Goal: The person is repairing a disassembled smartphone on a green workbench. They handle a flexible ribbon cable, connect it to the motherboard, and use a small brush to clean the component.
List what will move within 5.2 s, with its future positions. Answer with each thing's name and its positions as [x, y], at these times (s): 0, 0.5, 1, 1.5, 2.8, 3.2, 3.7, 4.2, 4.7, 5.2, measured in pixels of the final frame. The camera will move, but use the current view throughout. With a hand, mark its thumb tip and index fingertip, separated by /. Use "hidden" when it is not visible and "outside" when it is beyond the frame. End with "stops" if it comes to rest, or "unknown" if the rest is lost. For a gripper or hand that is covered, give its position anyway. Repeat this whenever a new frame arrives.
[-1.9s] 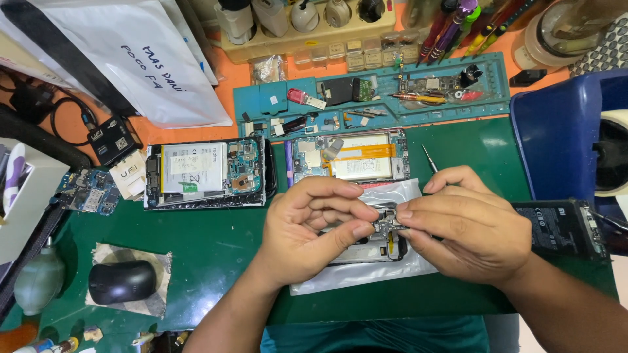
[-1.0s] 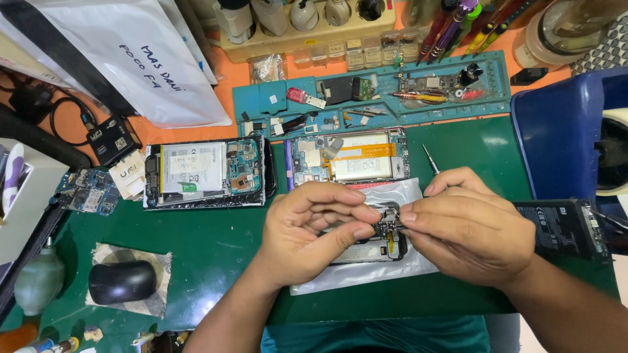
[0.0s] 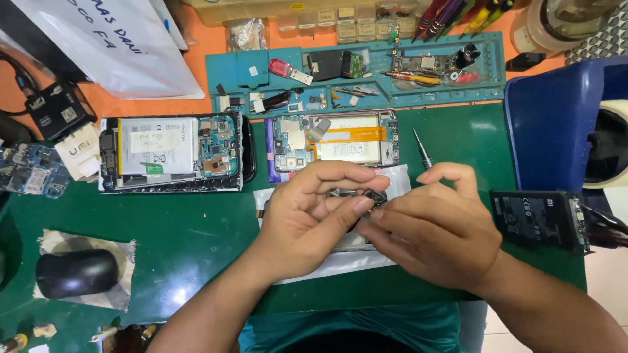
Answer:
small black circuit board: [374, 198] [378, 190] [379, 193] [380, 196] [380, 201] [379, 204] [378, 198] [329, 254] [345, 228] [338, 236]
left hand: [366, 209]/[367, 178] [359, 193]/[349, 152] [366, 195]/[350, 141] [366, 198]/[348, 143] [367, 201]/[350, 139] [367, 204]/[351, 139] [376, 215]/[357, 141] [280, 291]/[275, 255] outside outside
right hand: [364, 230]/[379, 220] [393, 194]/[392, 181] [388, 196]/[387, 183] [385, 201]/[388, 188] [385, 205]/[385, 193] [384, 209]/[385, 195] [384, 206]/[391, 193] [360, 228]/[359, 213] [355, 230]/[355, 216] [353, 228]/[346, 219]

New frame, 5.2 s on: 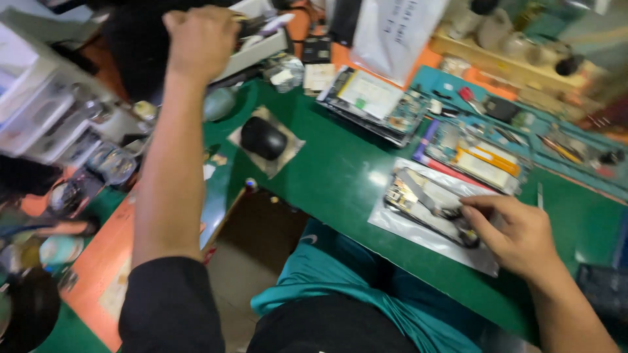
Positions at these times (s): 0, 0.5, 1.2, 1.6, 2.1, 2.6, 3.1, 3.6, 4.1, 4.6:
small black circuit board: [452, 212] [476, 195] [518, 164] [512, 176] [511, 177] [511, 179] [510, 177] [509, 178] [509, 174] [503, 177]
cream and black folding magnifier: [238, 21] [525, 183] [560, 195] [532, 212] [529, 216] [531, 217] [528, 219] [527, 220] [522, 216] [511, 214]
left hand: [232, 24]/[229, 25] [506, 181]/[532, 193] [501, 172]/[507, 163] [497, 174]/[505, 171] [495, 172]/[503, 171] [496, 171]/[503, 172] [495, 173]/[502, 171] [495, 173]/[501, 172] [499, 174]/[499, 161] [494, 182]/[496, 161]
right hand: [470, 211]/[466, 204] [520, 200]/[483, 193] [578, 195]/[546, 177] [499, 218]/[551, 196] [496, 222]/[549, 197] [496, 225]/[554, 199] [496, 228]/[554, 202] [495, 230]/[552, 203] [492, 226]/[545, 197] [488, 228]/[533, 195]

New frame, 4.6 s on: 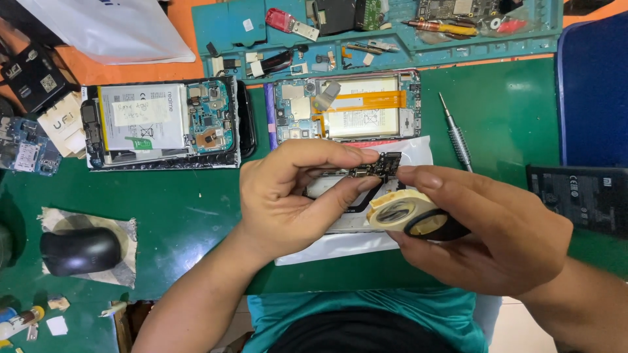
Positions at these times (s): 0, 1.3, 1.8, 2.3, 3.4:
small black circuit board: [379, 167] [356, 167] [352, 163] [357, 167] [358, 167]
cream and black folding magnifier: [417, 216] [421, 219] [429, 217] [436, 219] [435, 220]
left hand: [369, 186]/[351, 159] [350, 166]/[298, 109] [355, 176]/[299, 108] [361, 182]/[308, 117] [362, 182]/[308, 117]
right hand: [400, 240]/[431, 181] [395, 251]/[427, 183] [401, 252]/[437, 180] [404, 254]/[446, 181] [406, 255]/[447, 183]

